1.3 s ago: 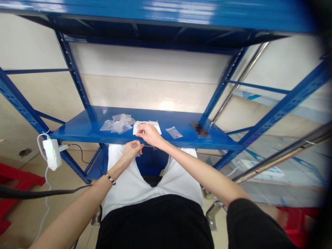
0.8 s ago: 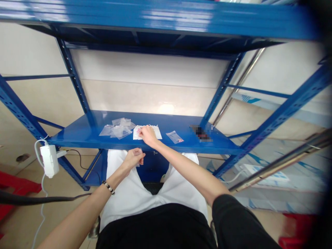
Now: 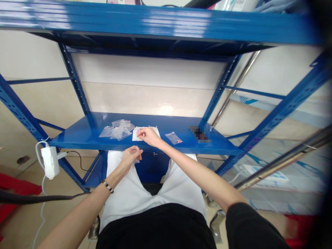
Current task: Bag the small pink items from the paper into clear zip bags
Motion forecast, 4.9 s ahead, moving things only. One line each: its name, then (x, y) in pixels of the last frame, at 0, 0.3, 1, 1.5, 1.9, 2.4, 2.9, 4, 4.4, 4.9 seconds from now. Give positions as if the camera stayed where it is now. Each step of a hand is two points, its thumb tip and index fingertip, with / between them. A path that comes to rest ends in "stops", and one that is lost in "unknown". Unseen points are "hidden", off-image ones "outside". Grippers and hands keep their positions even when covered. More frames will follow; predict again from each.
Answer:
left hand: (144, 150)/(140, 154) (145, 151)/(144, 151) (145, 151)/(143, 152) (145, 152)/(144, 154) (141, 149)/(143, 148) (139, 147)/(142, 144) (143, 151)/(143, 149) (142, 151)/(144, 151) (141, 150)/(142, 150) (142, 149)/(141, 147)

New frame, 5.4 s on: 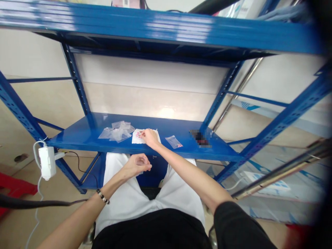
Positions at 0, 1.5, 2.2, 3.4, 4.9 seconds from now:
clear zip bag: (139, 168) (158, 163) (155, 154) (153, 165) (139, 168)
left hand: (153, 166)/(148, 165) (159, 180)/(160, 175) (153, 164)/(157, 164) (154, 167)/(157, 165) (149, 158)/(149, 160)
right hand: (141, 136)/(141, 136) (163, 156)/(164, 159) (159, 168)/(161, 173) (159, 164)/(158, 166) (147, 136)/(147, 136)

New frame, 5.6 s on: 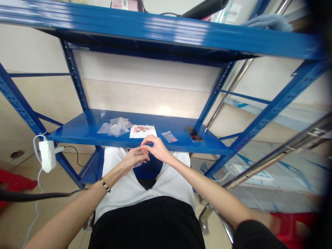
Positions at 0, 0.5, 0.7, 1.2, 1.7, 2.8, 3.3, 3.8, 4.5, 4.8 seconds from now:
clear zip bag: (139, 160) (149, 159) (151, 160) (154, 159) (155, 157) (151, 160) (152, 162) (151, 163) (152, 165) (153, 169)
left hand: (149, 155)/(148, 153) (152, 158)/(156, 159) (153, 159)/(156, 161) (154, 167)/(151, 168) (155, 167)/(155, 166) (149, 152)/(149, 155) (150, 152)/(150, 158) (148, 151)/(150, 158) (153, 156)/(153, 163) (153, 158)/(153, 165)
right hand: (141, 146)/(142, 147) (152, 150)/(153, 155) (157, 153)/(157, 158) (160, 152)/(159, 156) (161, 150)/(160, 154) (156, 155)/(154, 155) (159, 151)/(157, 159) (159, 153)/(155, 160) (155, 158)/(155, 166) (155, 159)/(155, 168)

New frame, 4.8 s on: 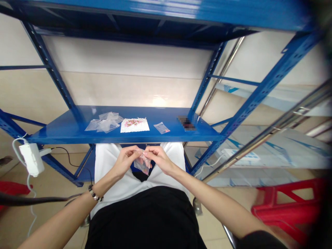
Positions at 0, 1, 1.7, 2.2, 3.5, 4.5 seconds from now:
clear zip bag: (143, 162) (142, 159) (143, 155) (141, 162) (163, 120) (160, 128)
left hand: (143, 151)/(143, 158) (140, 146)/(143, 152) (141, 146)/(142, 150) (145, 151)/(144, 155) (143, 150)/(142, 153) unknown
right hand: (144, 152)/(145, 161) (147, 147)/(146, 153) (149, 147)/(152, 151) (145, 153)/(146, 156) (164, 112)/(166, 113) (105, 127)/(106, 127)

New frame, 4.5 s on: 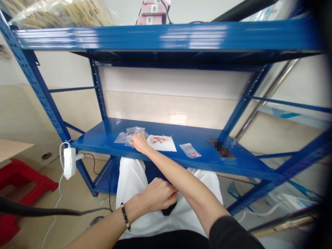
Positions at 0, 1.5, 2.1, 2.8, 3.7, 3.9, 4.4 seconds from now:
clear zip bag: (130, 140) (167, 176) (166, 185) (168, 180) hidden hidden hidden
right hand: (131, 142)/(132, 142) (171, 179)/(166, 175) (175, 176)/(171, 173) (173, 180)/(170, 180) (170, 195)/(161, 191) (170, 193)/(162, 189) (172, 193)/(164, 191)

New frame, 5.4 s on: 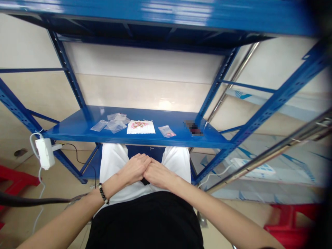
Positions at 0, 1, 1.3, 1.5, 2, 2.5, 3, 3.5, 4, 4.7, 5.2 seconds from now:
clear zip bag: hidden (129, 147) (135, 156) (132, 154) (130, 152) (133, 155) stops
left hand: (146, 169)/(150, 166) (138, 141)/(133, 146) (144, 145)/(143, 150) (141, 143)/(140, 147) (140, 144)/(137, 148) (142, 146)/(144, 146) (141, 142)/(143, 145) (142, 143)/(143, 143) (143, 148)/(142, 146) (143, 146)/(143, 146) (143, 145)/(141, 147)
right hand: (145, 174)/(145, 175) (146, 132)/(142, 131) (144, 124)/(144, 125) (142, 125)/(143, 126) (133, 130)/(133, 131) (138, 133)/(138, 135) (150, 122)/(149, 123) (149, 123)/(149, 124) (135, 137)/(136, 138) (143, 127)/(143, 129) (148, 123)/(148, 123)

